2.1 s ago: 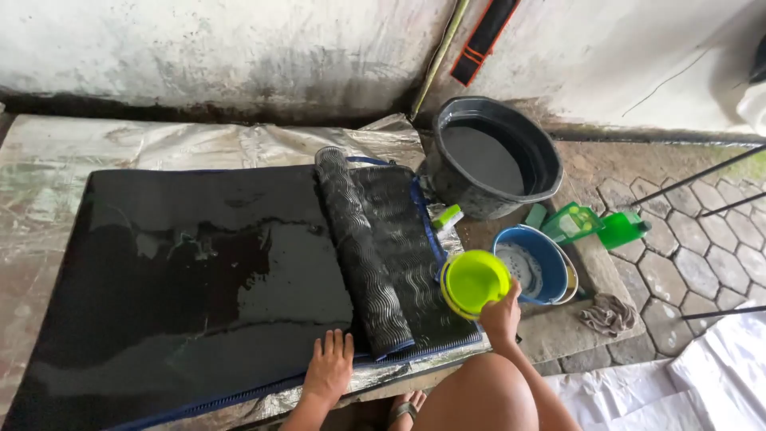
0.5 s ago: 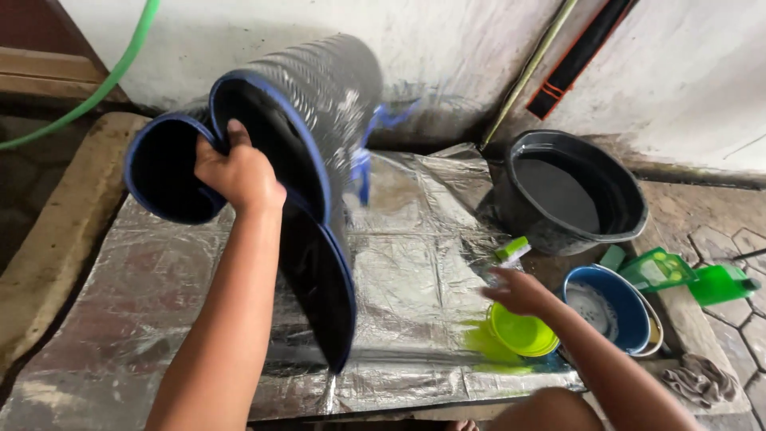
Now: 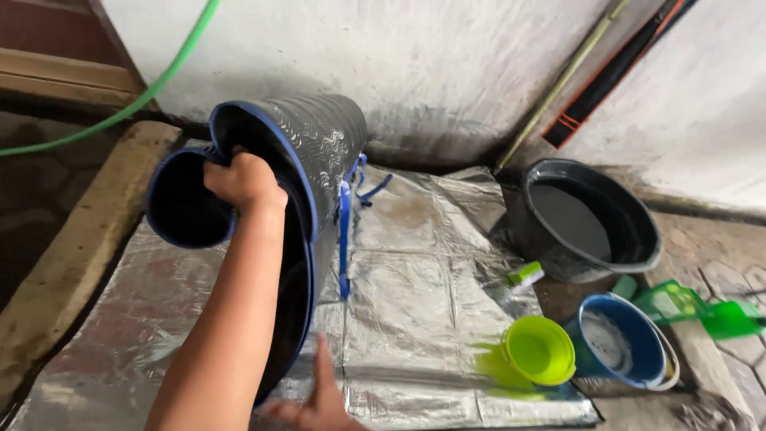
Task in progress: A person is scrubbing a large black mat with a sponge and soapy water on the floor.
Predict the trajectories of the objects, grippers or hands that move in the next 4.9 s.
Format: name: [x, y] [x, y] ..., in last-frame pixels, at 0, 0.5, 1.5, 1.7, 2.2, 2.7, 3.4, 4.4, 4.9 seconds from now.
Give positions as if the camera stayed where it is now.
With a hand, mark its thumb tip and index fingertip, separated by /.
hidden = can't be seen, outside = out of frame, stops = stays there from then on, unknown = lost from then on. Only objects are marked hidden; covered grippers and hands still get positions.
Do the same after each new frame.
black mat with blue trim and straps: [275, 192] [320, 167] [339, 296] [344, 296] [328, 298] [334, 298] [325, 311] [306, 297] [314, 307]
left hand: [269, 150]/[251, 138] [270, 90]/[254, 79] [127, 353]/[155, 322] [147, 325]/[169, 333] [163, 357]/[152, 386] [144, 286]/[149, 317] [168, 314]/[147, 306] [187, 287]/[194, 267] [156, 296]/[141, 274]
right hand: [265, 409]/[325, 337] [421, 276]/[422, 252] [443, 396]/[425, 385] [451, 394]/[432, 385] [442, 389]/[433, 378] [434, 384]/[433, 373] [418, 377]/[429, 372] [296, 308]/[324, 282] [192, 363]/[198, 339]

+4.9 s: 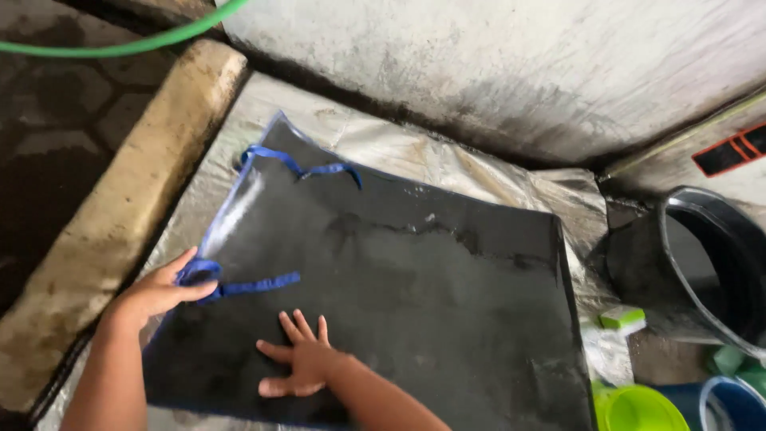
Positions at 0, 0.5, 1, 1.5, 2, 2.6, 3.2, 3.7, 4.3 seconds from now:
black mat with blue trim and straps: [377, 305] [360, 284] [355, 272] stops
blue scrubbing sponge: hidden hidden outside outside outside [676, 420] [530, 305] [536, 281] [550, 275]
left hand: [215, 286]/[195, 246] [190, 285]/[164, 244] [440, 400]/[450, 355] outside/[490, 394] outside/[482, 390] [468, 368]/[447, 331] [453, 351]/[431, 315] [450, 349]/[428, 314] [429, 314]/[407, 298]
right hand: [261, 392]/[258, 343] [532, 375]/[530, 347] outside outside/[665, 426] outside outside/[675, 404] [535, 316]/[533, 313] [533, 292]/[538, 291] [535, 283]/[555, 270]

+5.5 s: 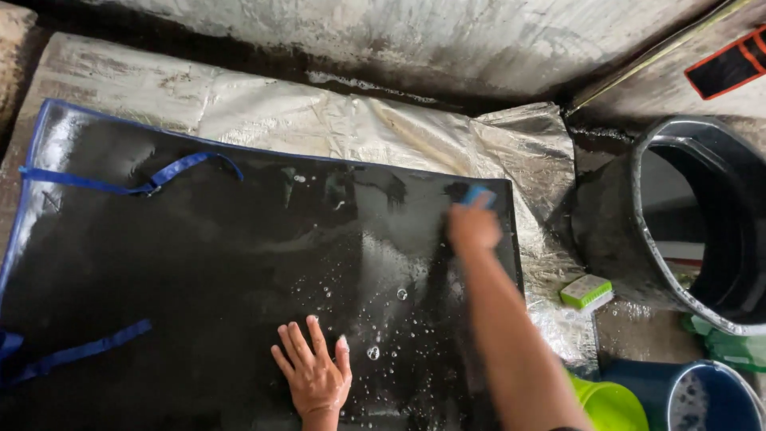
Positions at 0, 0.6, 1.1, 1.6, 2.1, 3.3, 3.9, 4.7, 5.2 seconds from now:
blue scrubbing sponge: [479, 198] [487, 191] [350, 208] [361, 318] [393, 261] [502, 204] [507, 211] [422, 196] [510, 187]
right hand: [461, 208]/[493, 197] [475, 198]/[495, 185] [344, 236]/[361, 233] [364, 346]/[366, 317] [385, 289]/[406, 245] [490, 213]/[512, 198] [496, 216]/[520, 206] [406, 214]/[440, 183] [502, 195]/[522, 190]

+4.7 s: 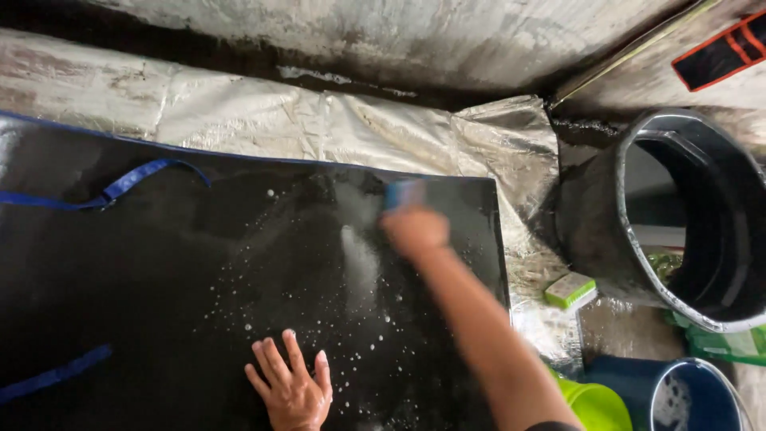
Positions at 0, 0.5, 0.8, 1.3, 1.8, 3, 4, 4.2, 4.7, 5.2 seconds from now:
blue scrubbing sponge: [403, 196] [496, 184] [302, 205] [495, 197] [453, 272] outside [687, 396] [650, 392] [672, 422] [465, 399]
left hand: [321, 353]/[287, 334] [321, 353]/[286, 332] [320, 351]/[285, 331] [317, 354]/[281, 334] [320, 355]/[286, 335] [315, 425]/[287, 384] outside outside outside outside/[342, 426]
right hand: [386, 216]/[422, 182] [487, 192]/[507, 186] [293, 228]/[307, 189] [485, 205]/[511, 196] [453, 297]/[458, 266] outside [676, 422]/[692, 390] [660, 416]/[662, 415] outside/[670, 415] [461, 427]/[470, 374]

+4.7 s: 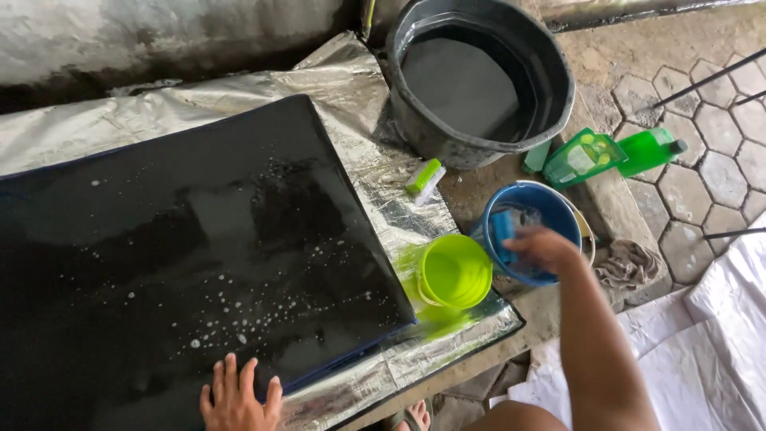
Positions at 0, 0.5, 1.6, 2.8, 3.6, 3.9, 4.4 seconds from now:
blue scrubbing sponge: [506, 235] [345, 293] [354, 317] [373, 302] [372, 288] [348, 217] [214, 265]
left hand: [275, 381]/[253, 364] [280, 377]/[245, 356] [261, 382]/[241, 360] [276, 393]/[269, 345] [240, 320]/[209, 293] [237, 317]/[203, 289] [241, 318]/[205, 288]
right hand: [506, 243]/[511, 233] [349, 316]/[344, 271] [341, 338]/[371, 300] [359, 315]/[378, 286] [358, 305]/[383, 273] [334, 227]/[360, 209] [222, 283]/[207, 249]

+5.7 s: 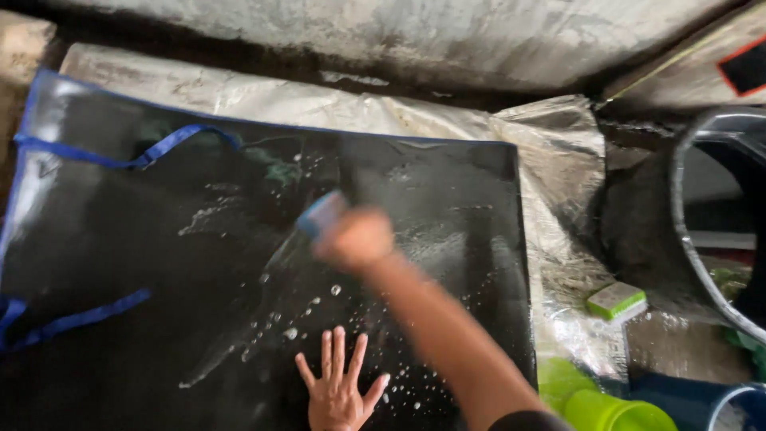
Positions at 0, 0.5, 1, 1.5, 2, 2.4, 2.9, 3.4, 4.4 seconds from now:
blue scrubbing sponge: [322, 215] [347, 151] [477, 149] [320, 236] [378, 283] [499, 192] [521, 222] [483, 280] [521, 223]
right hand: [321, 245]/[343, 246] [341, 171]/[361, 156] [466, 156]/[481, 166] [321, 262]/[342, 262] [382, 304]/[393, 267] [484, 204]/[516, 185] [514, 233]/[533, 210] [485, 306]/[488, 263] [511, 221]/[540, 219]

